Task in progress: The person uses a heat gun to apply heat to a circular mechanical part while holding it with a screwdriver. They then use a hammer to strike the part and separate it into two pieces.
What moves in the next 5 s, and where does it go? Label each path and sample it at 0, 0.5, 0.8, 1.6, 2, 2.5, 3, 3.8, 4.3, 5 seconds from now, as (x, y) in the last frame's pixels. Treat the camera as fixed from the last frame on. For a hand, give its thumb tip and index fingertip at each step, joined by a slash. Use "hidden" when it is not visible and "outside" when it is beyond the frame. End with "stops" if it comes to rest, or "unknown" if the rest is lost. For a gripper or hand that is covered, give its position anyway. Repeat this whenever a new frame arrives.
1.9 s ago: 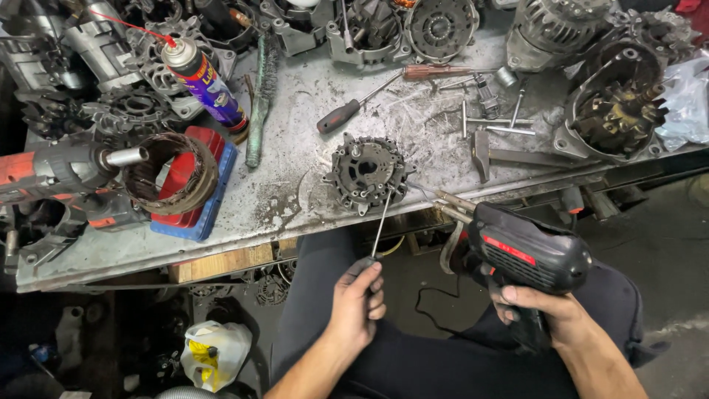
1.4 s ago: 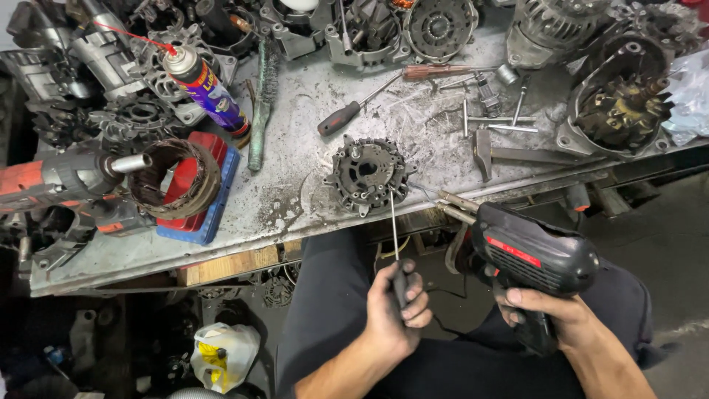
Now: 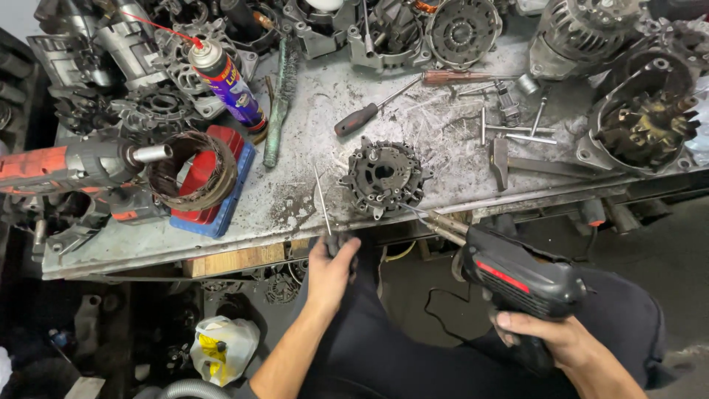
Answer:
long screwdriver with black handle: (329, 228) (328, 186) (331, 182) (347, 152) (351, 158) (349, 159) (349, 157) (347, 156) (346, 155) (350, 161)
left hand: (353, 243)/(348, 245) (372, 222)/(336, 191) (373, 221)/(339, 188) (365, 213)/(341, 152) (365, 221)/(344, 155) (362, 220)/(344, 157) (364, 221)/(343, 158) (361, 221)/(344, 156) (361, 221)/(341, 155) (366, 221)/(343, 163)
right hand: (504, 322)/(490, 297) (499, 320)/(484, 298) (494, 322)/(484, 292) (506, 319)/(491, 293) (502, 328)/(497, 297) (506, 333)/(501, 287) (502, 334)/(498, 288) (496, 325)/(487, 296) (495, 333)/(495, 292) (497, 325)/(489, 294)

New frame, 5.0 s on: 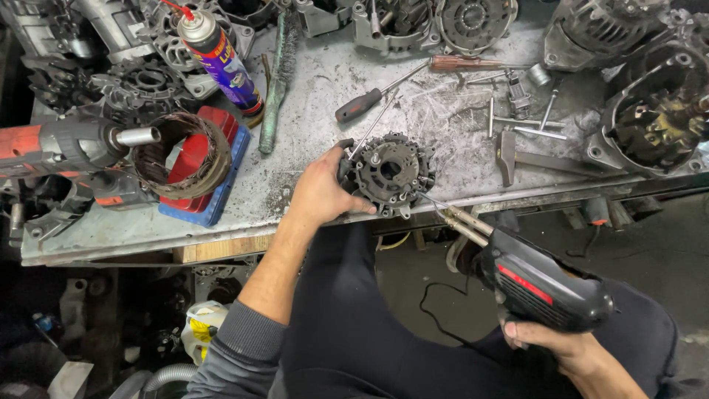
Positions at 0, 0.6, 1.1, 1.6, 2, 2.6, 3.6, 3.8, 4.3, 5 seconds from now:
black soldering gun with red label: (541, 285) (540, 287) (543, 290) (544, 290) (546, 289) (526, 295) (533, 290) (540, 287) (543, 291) (523, 299)
right hand: (508, 331)/(500, 297) (511, 334)/(503, 301) (514, 335)/(504, 300) (516, 336)/(504, 299) (515, 335)/(507, 296) (506, 341)/(501, 307) (507, 341)/(507, 313) (512, 335)/(501, 301) (515, 339)/(506, 304) (501, 346)/(496, 301)

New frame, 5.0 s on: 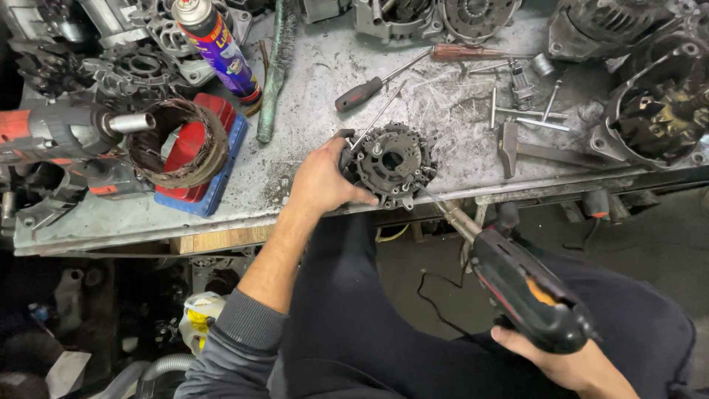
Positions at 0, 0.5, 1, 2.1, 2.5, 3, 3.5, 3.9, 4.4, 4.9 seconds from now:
black soldering gun with red label: (523, 290) (527, 284) (528, 274) (530, 274) (531, 274) (532, 275) (518, 281) (529, 277) (523, 286) (534, 283)
right hand: (499, 337)/(495, 293) (503, 333)/(503, 303) (503, 324)/(500, 290) (499, 320)/(497, 291) (501, 318)/(500, 292) (500, 318)/(496, 287) (492, 323)/(489, 294) (499, 317)/(499, 295) (493, 330)/(495, 286) (500, 327)/(501, 289)

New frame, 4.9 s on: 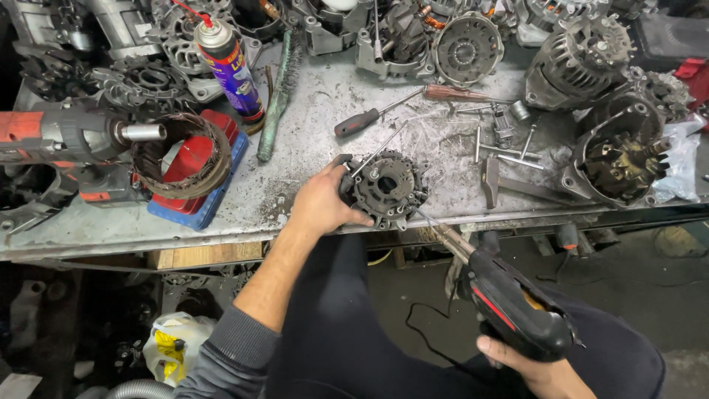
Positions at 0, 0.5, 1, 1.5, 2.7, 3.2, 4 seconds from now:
long screwdriver with black handle: (356, 172) (356, 171) (354, 171) (354, 173) (353, 171) (352, 168) (347, 259)
left hand: (365, 228)/(346, 170) (366, 229)/(345, 171) (365, 228)/(346, 168) (365, 229)/(345, 169) (365, 226)/(347, 168) (367, 227)/(338, 160) (341, 275)/(336, 263)
right hand: (484, 347)/(484, 311) (485, 346)/(484, 302) (489, 343)/(489, 288) (485, 347)/(481, 309) (483, 345)/(479, 324) (482, 345)/(479, 315) (481, 347)/(479, 309)

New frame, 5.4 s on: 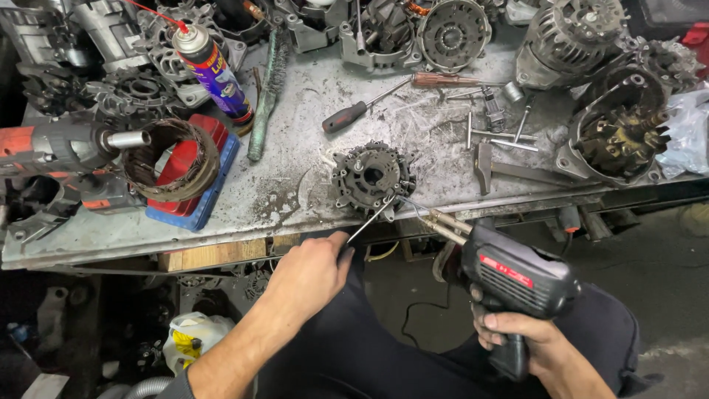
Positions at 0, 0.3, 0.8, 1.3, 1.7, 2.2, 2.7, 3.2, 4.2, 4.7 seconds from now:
long screwdriver with black handle: (350, 241) (346, 233) (333, 222) (351, 237) (351, 237) (359, 214) hidden hidden hidden hidden
left hand: (345, 256)/(339, 252) (341, 248)/(341, 234) (330, 220)/(336, 237) (343, 253)/(331, 250) (343, 251)/(331, 253) (332, 226)/(334, 225) (348, 197)/(333, 204) (360, 186)/(351, 192) (363, 177)/(354, 185) (368, 179)/(357, 182)

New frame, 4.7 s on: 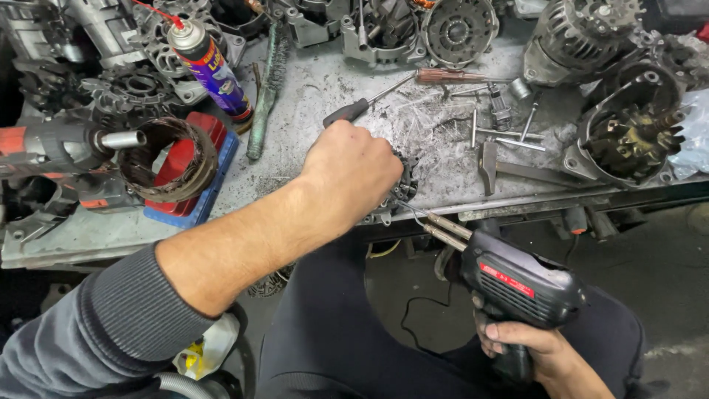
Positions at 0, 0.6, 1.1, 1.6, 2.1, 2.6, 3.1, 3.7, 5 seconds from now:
long screwdriver with black handle: hidden hidden hidden hidden (322, 187) (305, 201) (322, 184) (328, 189) (332, 249)
left hand: (365, 179)/(354, 183) (369, 172)/(357, 178) (390, 172)/(375, 172) (375, 176)/(368, 187) (316, 205)/(307, 184) (308, 215)/(296, 208) (326, 199)/(316, 186) (333, 200)/(327, 196) (325, 268)/(324, 246)

